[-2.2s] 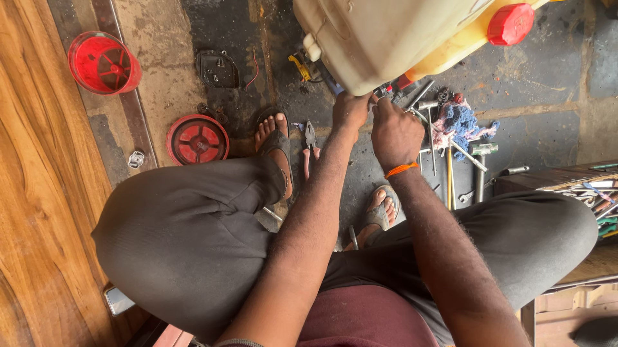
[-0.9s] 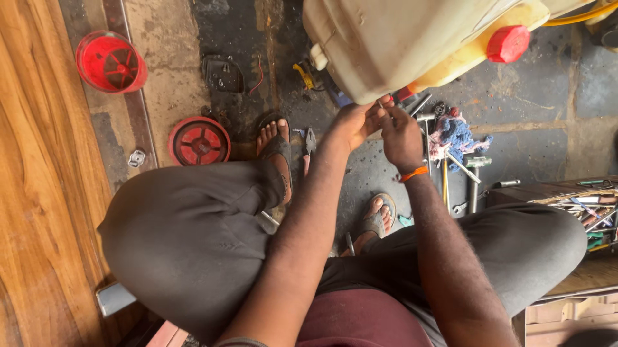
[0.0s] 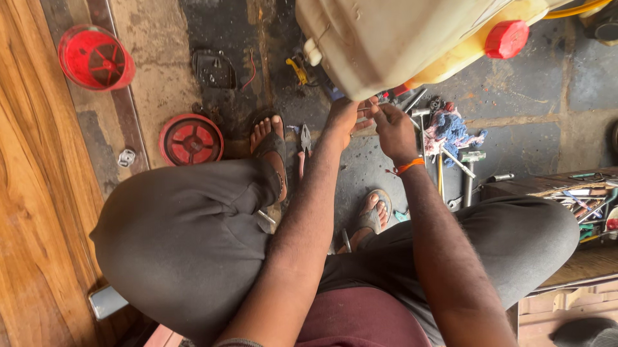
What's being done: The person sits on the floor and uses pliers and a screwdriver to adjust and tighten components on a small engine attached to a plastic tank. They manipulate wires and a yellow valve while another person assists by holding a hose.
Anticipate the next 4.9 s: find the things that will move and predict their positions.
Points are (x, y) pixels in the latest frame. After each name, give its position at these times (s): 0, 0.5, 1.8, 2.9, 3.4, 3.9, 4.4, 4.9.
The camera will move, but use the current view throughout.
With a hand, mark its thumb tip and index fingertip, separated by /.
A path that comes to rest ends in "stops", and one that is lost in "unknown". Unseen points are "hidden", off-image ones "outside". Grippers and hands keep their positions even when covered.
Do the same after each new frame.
right hand: (374, 108)/(372, 112) (375, 101)/(366, 113) (369, 110)/(371, 111) (374, 105)/(367, 120) (368, 110)/(365, 126) (371, 109)/(363, 121) (376, 104)/(368, 119) (376, 108)/(373, 116)

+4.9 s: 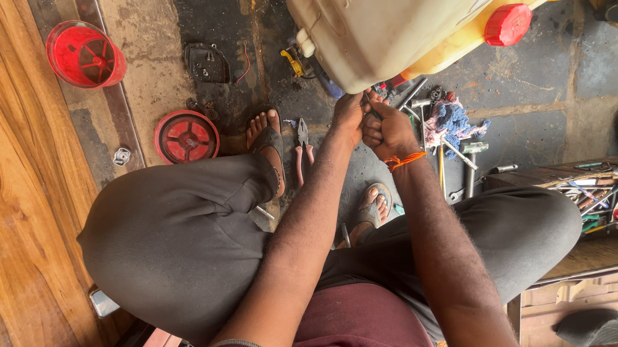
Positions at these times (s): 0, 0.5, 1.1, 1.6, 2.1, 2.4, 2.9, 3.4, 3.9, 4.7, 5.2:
small green-handled screwdriver: (373, 110) (376, 100) (376, 100) (380, 97) (382, 101) (381, 98) (372, 102) (370, 119) hidden hidden hidden
left hand: (364, 81)/(370, 92) (368, 81)/(379, 88) (373, 82)/(381, 89) (371, 82)/(384, 91) (375, 83)/(383, 87) (373, 84)/(379, 88) (364, 86)/(372, 93) (350, 89)/(363, 93) (352, 85)/(357, 89) (351, 84)/(361, 86) (345, 79)/(356, 82)
right hand: (374, 100)/(370, 109) (381, 95)/(379, 102) (381, 95)/(378, 103) (385, 92)/(382, 100) (386, 93)/(380, 105) (377, 97)/(374, 96) (372, 102)/(374, 102) (374, 107)/(368, 117) (506, 212)/(504, 206) (425, 218)/(427, 214) (412, 219)/(419, 216)

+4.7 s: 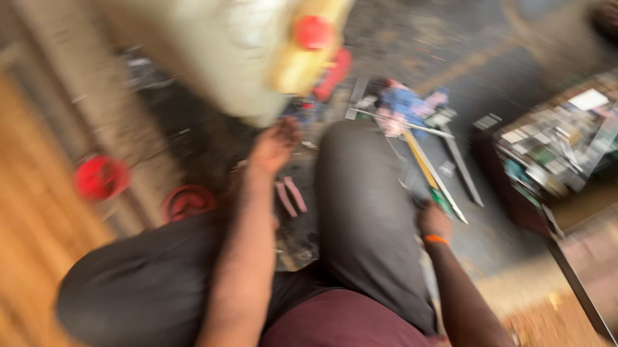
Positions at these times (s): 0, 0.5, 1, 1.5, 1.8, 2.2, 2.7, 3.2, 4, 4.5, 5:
left hand: (280, 116)/(290, 114) (276, 114)/(288, 112) (284, 108)/(290, 111) (288, 108)/(294, 111) (293, 113)/(301, 114) (298, 121)/(302, 121) (304, 118)/(307, 123) (306, 117)/(308, 117) stops
right hand: (420, 203)/(423, 198) (407, 208)/(416, 202) (453, 156)/(452, 159) (310, 177)/(320, 158) (312, 192)/(316, 175) (288, 121)/(294, 129) (296, 125)/(300, 124) (298, 127)/(303, 124) (297, 126)/(302, 130) (296, 123)/(301, 132) (305, 117)/(303, 134)

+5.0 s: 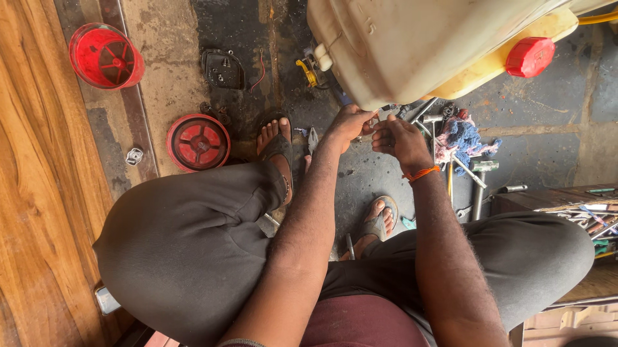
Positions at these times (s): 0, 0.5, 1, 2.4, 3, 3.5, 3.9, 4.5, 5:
left hand: (380, 107)/(381, 113) (381, 108)/(381, 110) (382, 108)/(383, 113) (377, 95)/(382, 105) (380, 93)/(388, 100) (378, 98)/(387, 107) (379, 96)/(388, 109) (375, 103)/(380, 114) (376, 109)/(378, 119)
right hand: (390, 112)/(375, 127) (381, 122)/(382, 122) (381, 120)/(383, 130) (385, 108)/(381, 107) (393, 105)/(384, 103) (386, 105)/(378, 108) (403, 102)/(385, 107) (385, 116)/(379, 113) (547, 228)/(571, 193)

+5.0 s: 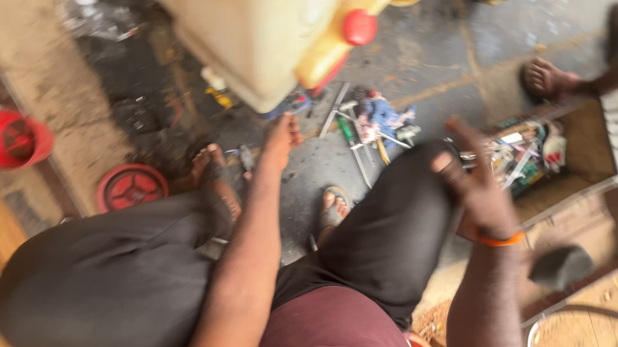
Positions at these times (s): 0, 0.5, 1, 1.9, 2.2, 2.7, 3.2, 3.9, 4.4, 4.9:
small green-handled screwdriver: hidden (385, 219) (382, 213) (300, 125) (302, 125) (304, 126) (307, 126) (305, 128) (299, 123) (290, 120)
left hand: (289, 111)/(295, 120) (265, 101)/(270, 112) (275, 105)/(274, 114) (288, 103)/(298, 110) (291, 103)/(300, 110) (290, 102)/(299, 110) (288, 103)/(299, 109) (288, 103)/(299, 114) (293, 104)/(298, 121) (293, 105)/(292, 117)
right hand: (440, 164)/(452, 129) (351, 240)/(345, 223) (383, 208)/(383, 207) (304, 127)/(308, 128) (304, 123)/(310, 126) (307, 121)/(305, 133) (309, 119)/(301, 128) (304, 118)/(300, 128) (300, 122)/(300, 133) (291, 121)/(301, 131)

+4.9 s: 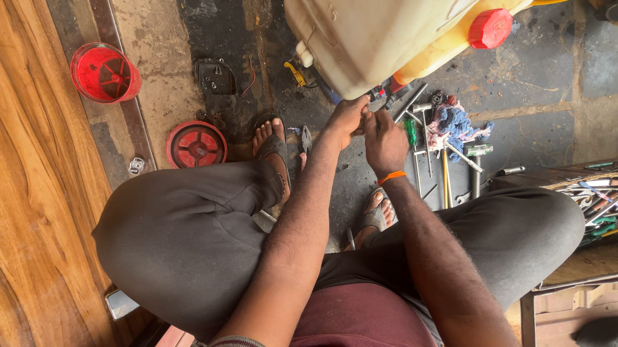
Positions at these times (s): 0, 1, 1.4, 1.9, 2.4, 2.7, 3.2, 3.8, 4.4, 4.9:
left hand: (370, 96)/(365, 109) (370, 96)/(370, 107) (372, 97)/(368, 96) (366, 93)/(362, 109) (365, 93)/(362, 108) (360, 93)/(356, 110) (362, 93)/(357, 111) (370, 95)/(370, 101) (366, 100)/(367, 111) (363, 91)/(366, 105)
right hand: (367, 112)/(374, 125) (371, 113)/(373, 122) (375, 114)/(379, 121) (376, 113)/(368, 122) (374, 112)/(367, 117) (376, 112)/(372, 117) (375, 113)/(368, 117) (375, 112)/(366, 117) (376, 120)/(366, 118) (365, 112)/(371, 113)

